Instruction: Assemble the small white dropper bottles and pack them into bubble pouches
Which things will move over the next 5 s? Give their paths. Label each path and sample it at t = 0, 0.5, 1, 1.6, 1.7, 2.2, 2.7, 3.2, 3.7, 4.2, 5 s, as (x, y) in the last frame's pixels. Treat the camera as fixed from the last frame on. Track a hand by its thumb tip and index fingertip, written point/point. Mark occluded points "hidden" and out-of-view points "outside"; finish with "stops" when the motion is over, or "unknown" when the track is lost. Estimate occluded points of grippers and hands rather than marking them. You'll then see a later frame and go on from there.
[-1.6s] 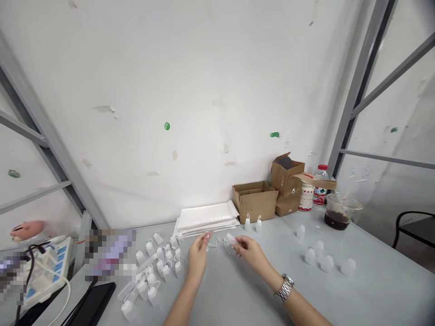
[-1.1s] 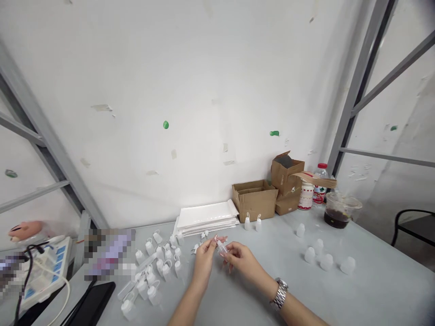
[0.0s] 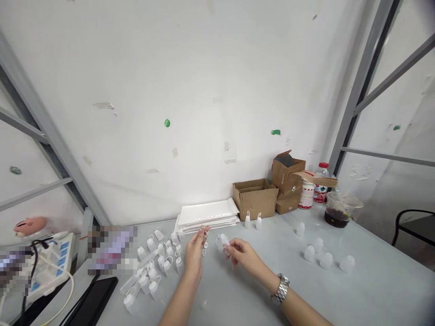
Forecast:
translucent dropper bottle: (225, 242) (228, 237) (220, 251) (223, 246) (223, 244) (223, 245) (225, 247) (228, 245) (225, 247) (226, 244) (228, 249)
thin white cap tether strap: (205, 231) (204, 229) (216, 234) (220, 234) (220, 234) (220, 235) (219, 237) (221, 237) (217, 232) (218, 232) (222, 240)
left hand: (204, 229)/(207, 228) (200, 228)/(203, 227) (216, 234)/(217, 231) (220, 238)/(219, 224) (220, 240)/(223, 229) (218, 240)/(215, 226) (219, 239)/(216, 228) (223, 239)/(223, 235) (220, 238)/(226, 236) (220, 240)/(227, 237) (223, 242)/(229, 238)
right hand: (225, 246)/(228, 254) (230, 239)/(228, 243) (218, 252)/(222, 259) (221, 247)/(225, 250) (221, 247)/(226, 250) (221, 250)/(227, 251) (225, 253)/(228, 251) (228, 250)/(229, 249) (222, 252)/(223, 252) (222, 250)/(229, 251) (230, 252)/(226, 251)

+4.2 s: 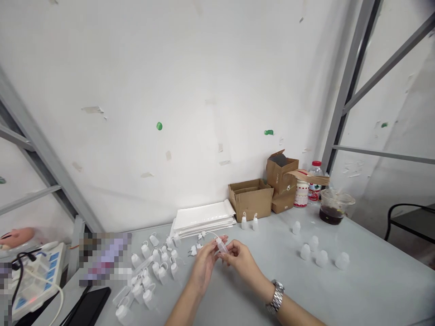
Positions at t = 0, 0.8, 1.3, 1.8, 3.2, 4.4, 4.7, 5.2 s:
thin white cap tether strap: (213, 235) (218, 243) (217, 239) (217, 239) (216, 236) (214, 238) (211, 239) (221, 236)
right hand: (218, 253)/(225, 254) (226, 255)/(222, 254) (221, 249)/(226, 258) (224, 248)/(221, 255) (225, 246)/(219, 252) (221, 249)/(220, 250) (217, 254)/(213, 257) (216, 255)/(222, 253)

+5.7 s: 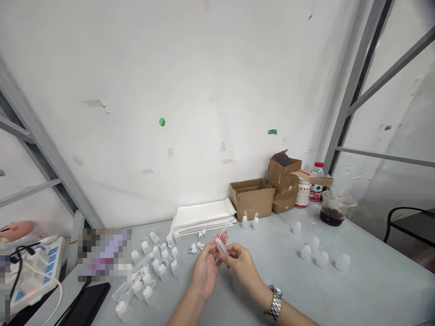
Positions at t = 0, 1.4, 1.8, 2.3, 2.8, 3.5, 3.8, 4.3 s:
translucent dropper bottle: (222, 248) (220, 246) (223, 248) (225, 243) (223, 245) (224, 245) (225, 241) (230, 237)
left hand: (215, 243)/(222, 234) (216, 235)/(224, 233) (218, 238)/(225, 236) (217, 240)/(224, 231) (217, 239)/(224, 231) (217, 240)/(225, 232) (211, 237)/(211, 233) (201, 248)/(199, 243)
right hand: (217, 253)/(220, 254) (223, 250)/(218, 259) (229, 247)/(225, 261) (230, 240)/(223, 253) (227, 242)/(221, 256) (227, 244)/(224, 256) (229, 240)/(223, 250) (233, 233)/(227, 244)

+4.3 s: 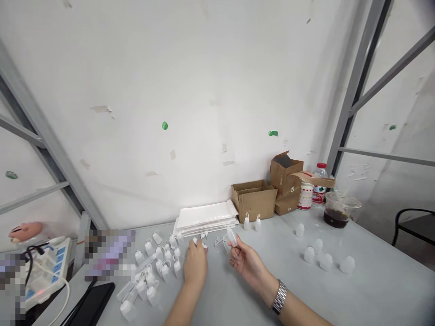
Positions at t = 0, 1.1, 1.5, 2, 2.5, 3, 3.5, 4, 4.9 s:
translucent dropper bottle: (232, 238) (224, 246) (224, 249) (226, 248) (224, 248) (224, 250) (226, 250) (225, 251) (234, 238)
thin white cap tether strap: (225, 228) (221, 238) (219, 238) (219, 234) (218, 235) (224, 235) (223, 238) (223, 240) (227, 246)
white dropper nozzle cap: (195, 241) (212, 238) (215, 241) (218, 241) (217, 243) (220, 244) (221, 244) (221, 243) (226, 234)
left hand: (203, 249)/(201, 245) (210, 235)/(212, 234) (213, 237)/(216, 236) (215, 239)/(218, 233) (215, 239)/(215, 234) (219, 242)/(219, 237) (219, 241)/(219, 238) (220, 242)/(220, 239) (235, 254)/(234, 242)
right hand: (235, 234)/(229, 245) (224, 250)/(226, 248) (223, 253)/(224, 252) (224, 249)/(225, 249) (222, 249)/(226, 246) (226, 245)/(225, 259) (228, 240)/(226, 259) (229, 241)/(227, 260) (235, 237)/(233, 238)

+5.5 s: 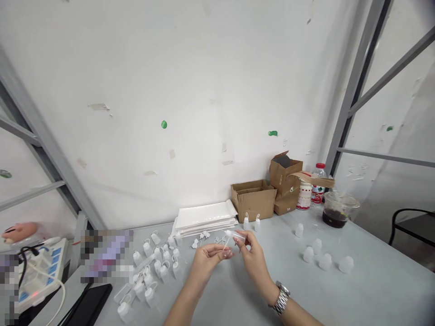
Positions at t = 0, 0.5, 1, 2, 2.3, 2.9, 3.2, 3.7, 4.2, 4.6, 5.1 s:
translucent dropper bottle: (238, 238) (231, 240) (229, 246) (228, 247) (227, 250) stops
thin white cap tether strap: (225, 243) (214, 236) (210, 241) (212, 244) (211, 248) (210, 254) stops
white dropper nozzle cap: (228, 234) (223, 237) (218, 243) (218, 245) (218, 248) stops
left hand: (230, 250)/(229, 248) (208, 236)/(206, 230) (207, 237)/(207, 231) (210, 236)/(209, 234) (212, 238)/(211, 235) (210, 242)/(210, 236) stops
right hand: (236, 237)/(235, 235) (232, 241)/(229, 240) (227, 248)/(226, 246) (226, 250)/(225, 247) (226, 252)/(225, 249) (224, 254)/(224, 252) stops

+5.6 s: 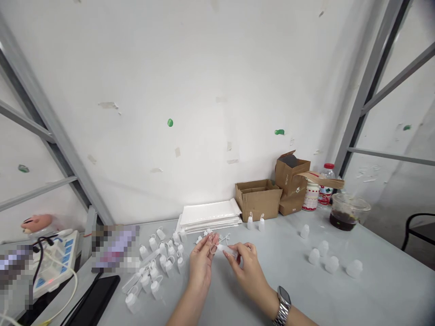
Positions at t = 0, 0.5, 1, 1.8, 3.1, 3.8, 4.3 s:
translucent dropper bottle: (228, 250) (228, 251) (228, 250) (231, 246) (272, 226) stops
thin white cap tether strap: (213, 250) (213, 251) (214, 249) (217, 245) (272, 221) stops
white dropper nozzle cap: (220, 247) (219, 248) (220, 247) (223, 242) (272, 223) stops
left hand: (211, 240)/(211, 235) (212, 239)/(212, 234) (212, 239)/(212, 235) (213, 235)/(216, 231) (221, 241)/(222, 237) (213, 241)/(213, 235) (210, 251)/(209, 241)
right hand: (227, 253)/(228, 253) (227, 254)/(227, 253) (227, 253)/(227, 253) (231, 248)/(229, 250) (273, 228)/(271, 233) (309, 245)/(315, 245) (294, 249)/(298, 258)

